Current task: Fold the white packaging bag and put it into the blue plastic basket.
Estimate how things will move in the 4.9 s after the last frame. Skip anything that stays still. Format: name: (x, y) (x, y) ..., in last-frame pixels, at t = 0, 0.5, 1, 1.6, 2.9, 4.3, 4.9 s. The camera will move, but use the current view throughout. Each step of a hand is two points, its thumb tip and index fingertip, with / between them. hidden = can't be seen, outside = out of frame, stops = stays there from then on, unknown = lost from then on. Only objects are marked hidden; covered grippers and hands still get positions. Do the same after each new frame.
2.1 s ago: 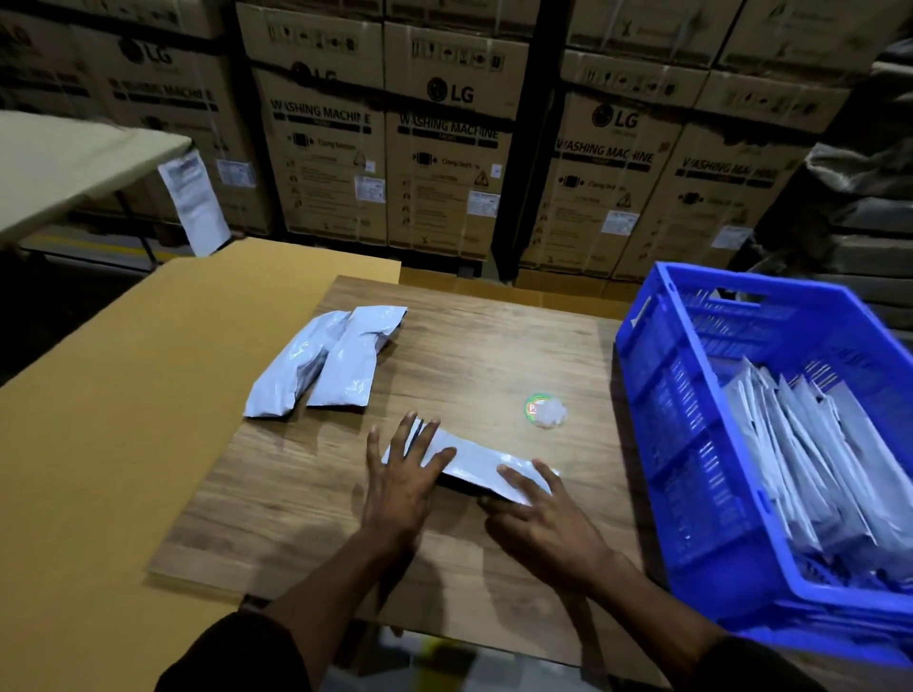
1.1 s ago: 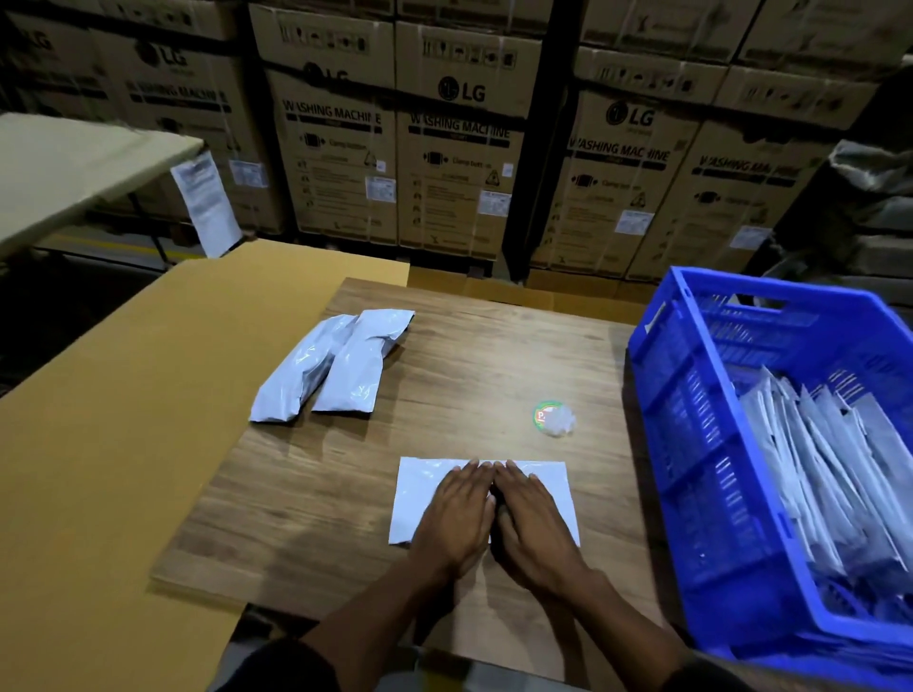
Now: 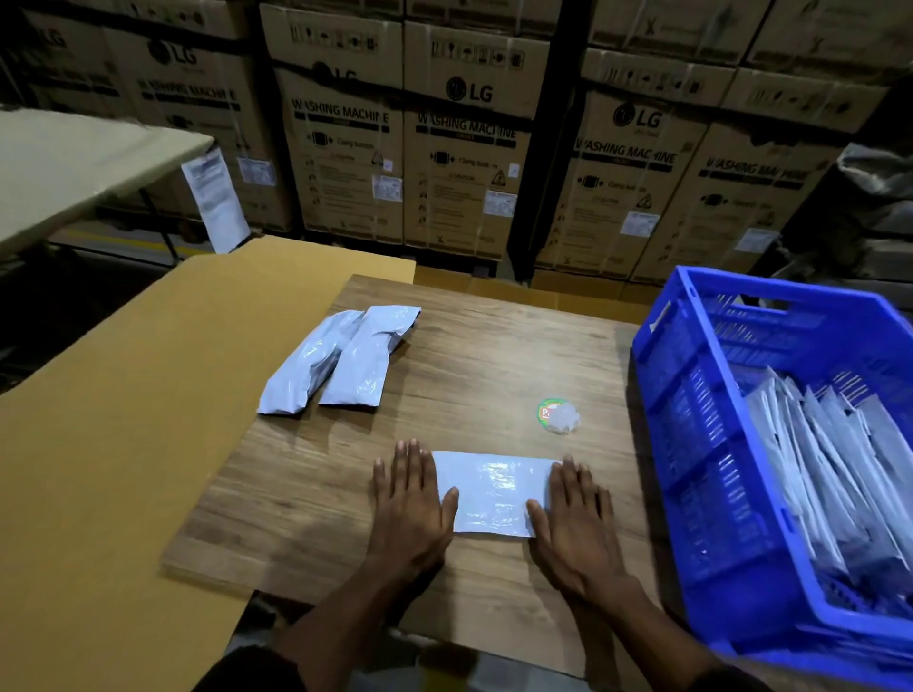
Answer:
white packaging bag: (489, 494) (486, 494) (483, 493) (486, 485) outside outside outside
left hand: (450, 490)/(426, 464) (486, 491)/(481, 462) (456, 502)/(448, 460) (437, 512)/(460, 491) (582, 530)/(561, 504) outside outside
right hand: (532, 499)/(554, 464) (490, 509)/(491, 469) (506, 527)/(527, 468) (515, 532)/(509, 515) outside outside outside

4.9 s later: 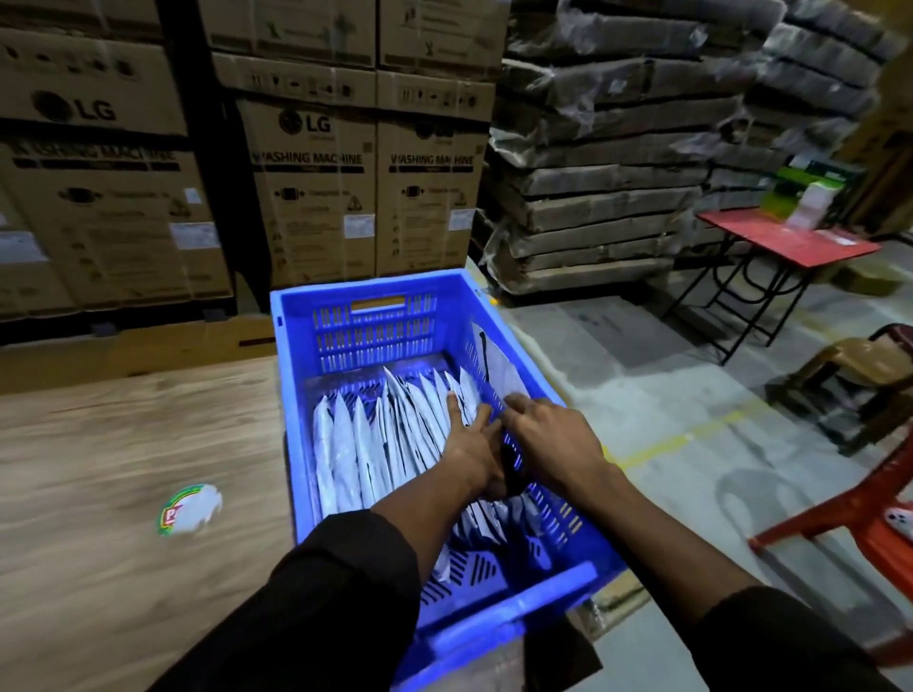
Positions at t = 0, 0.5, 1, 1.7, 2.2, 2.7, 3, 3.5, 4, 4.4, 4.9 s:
white packaging bag: (514, 404) (510, 445) (510, 447) (500, 438) hidden hidden hidden hidden hidden hidden hidden
white packaging bag: outside outside outside outside outside outside outside (10, 541) (47, 643) (61, 657) (86, 647)
left hand: (523, 473)/(516, 427) (505, 464)/(499, 431) (436, 453)/(381, 432) (436, 462)/(394, 429) (361, 387)/(336, 344) (3, 618)/outside outside outside outside outside outside/(19, 658)
right hand: (519, 440)/(505, 416) (503, 434)/(497, 419) (445, 464)/(445, 420) (457, 450)/(447, 408) (371, 379)/(382, 361) (23, 507)/(56, 474) outside/(44, 606) outside/(48, 583) outside/(48, 620) outside/(64, 657) outside/(63, 646)

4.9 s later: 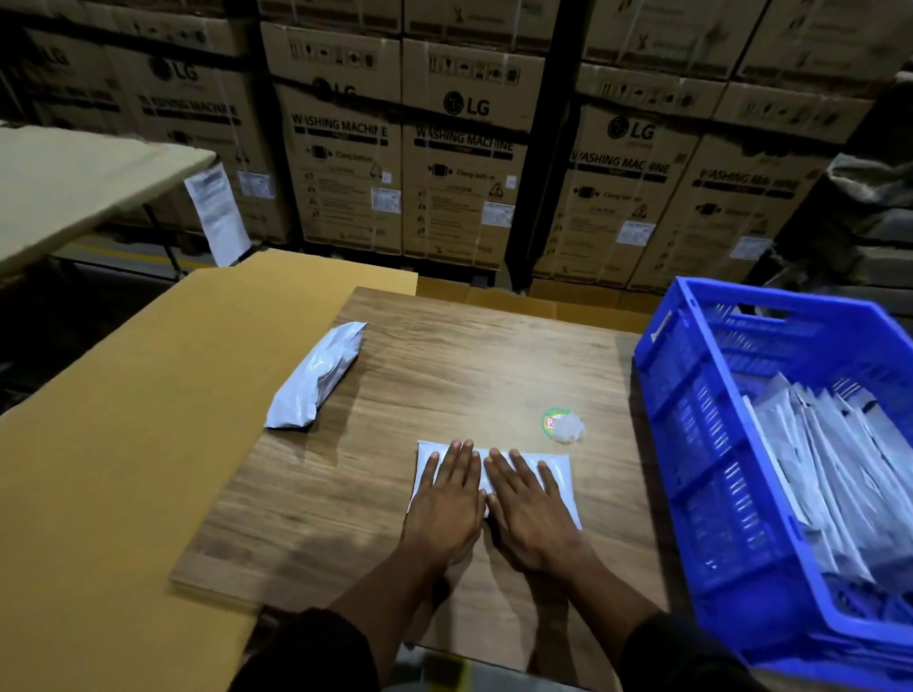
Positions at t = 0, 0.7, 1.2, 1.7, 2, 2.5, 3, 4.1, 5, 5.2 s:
left hand: (476, 495)/(467, 469) (476, 492)/(471, 459) (476, 494)/(471, 461) (464, 489)/(467, 473) (460, 484)/(457, 463) (463, 486)/(454, 454) (466, 466)/(467, 450) (483, 513)/(462, 454) (479, 519)/(474, 480) (482, 503)/(473, 484)
right hand: (495, 500)/(494, 475) (494, 502)/(490, 467) (493, 502)/(487, 465) (475, 520)/(474, 467) (476, 491)/(485, 453) (515, 500)/(532, 457) (499, 489)/(503, 467) (514, 518)/(513, 507) (554, 479)/(536, 483) (531, 490)/(523, 470)

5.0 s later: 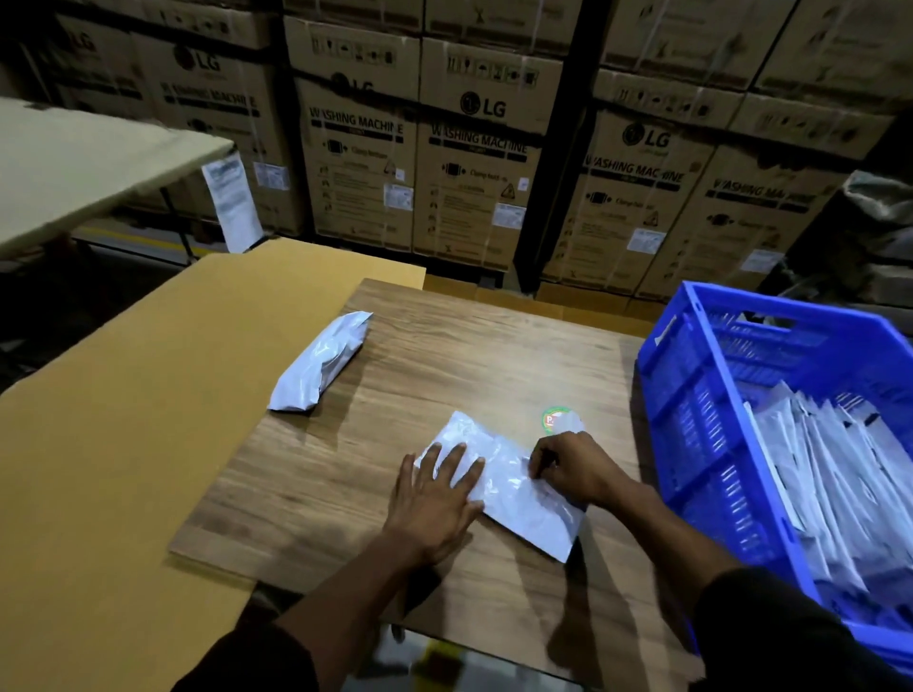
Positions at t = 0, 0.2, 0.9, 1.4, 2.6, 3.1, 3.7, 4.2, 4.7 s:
white packaging bag: (504, 482) (502, 467) (507, 470) (508, 471) (506, 474) (505, 473) (505, 457) (528, 453) (629, 423)
left hand: (474, 509)/(471, 472) (478, 494)/(470, 475) (476, 470)/(476, 446) (473, 480)/(474, 445) (470, 469)/(470, 440) (474, 478)/(472, 442) (444, 470)/(476, 447) (460, 455)/(443, 398) (509, 474)/(496, 448)
right hand: (551, 473)/(533, 477) (527, 483)/(520, 463) (491, 475)/(487, 438) (479, 471)/(492, 435) (487, 476)/(479, 439) (516, 514)/(535, 457) (520, 522)/(505, 486) (531, 480)/(516, 466) (640, 432)/(620, 404)

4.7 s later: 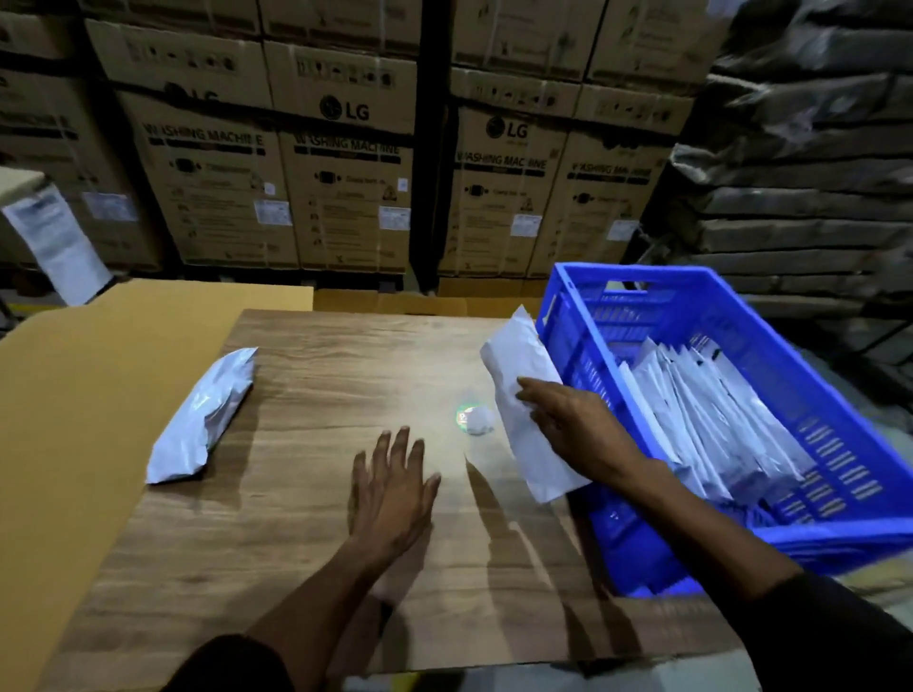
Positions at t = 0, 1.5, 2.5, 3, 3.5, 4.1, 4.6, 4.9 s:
white packaging bag: (531, 407) (832, 396) (821, 375) (789, 373) (765, 418) (775, 416) hidden hidden
left hand: (433, 482)/(417, 458) (689, 486)/(713, 405) (793, 444)/(764, 412) (763, 438)/(765, 421) (761, 440)/(744, 423) (694, 414)/(658, 377) (682, 369)/(659, 338) (524, 356)/(501, 322)
right hand: (541, 413)/(519, 391) (839, 395)/(806, 379) (835, 405)/(808, 387) (796, 403)/(778, 387) (760, 407)/(746, 398) (710, 415)/(692, 389) (692, 353)/(680, 331) (562, 323)/(555, 303)

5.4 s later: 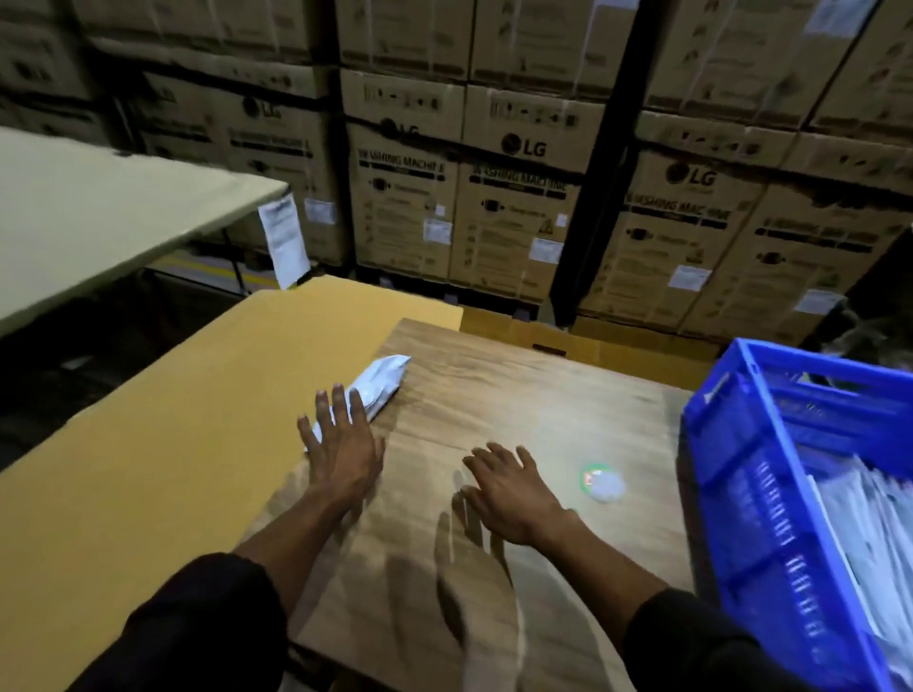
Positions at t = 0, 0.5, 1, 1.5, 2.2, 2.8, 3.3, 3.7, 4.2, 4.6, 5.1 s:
white packaging bag: (362, 399) (378, 407) (525, 504) (521, 514) (520, 514) stops
left hand: (375, 475)/(349, 425) (364, 472)/(362, 421) (466, 547)/(504, 492) (504, 564)/(508, 497) (528, 502)/(514, 489) (536, 546)/(526, 505) (526, 521)/(529, 509) (524, 523)/(522, 499) (525, 525)/(519, 505) (523, 529)/(513, 506) (527, 526)/(509, 495)
right hand: (465, 481)/(468, 456) (462, 482)/(466, 460) (536, 502)/(546, 481) (532, 542)/(551, 487) (543, 529)/(543, 483) (540, 547)/(537, 497) (536, 546)/(539, 499) (544, 529)/(540, 491) (544, 523)/(537, 497) (539, 527)/(535, 489) (541, 528)/(538, 490)

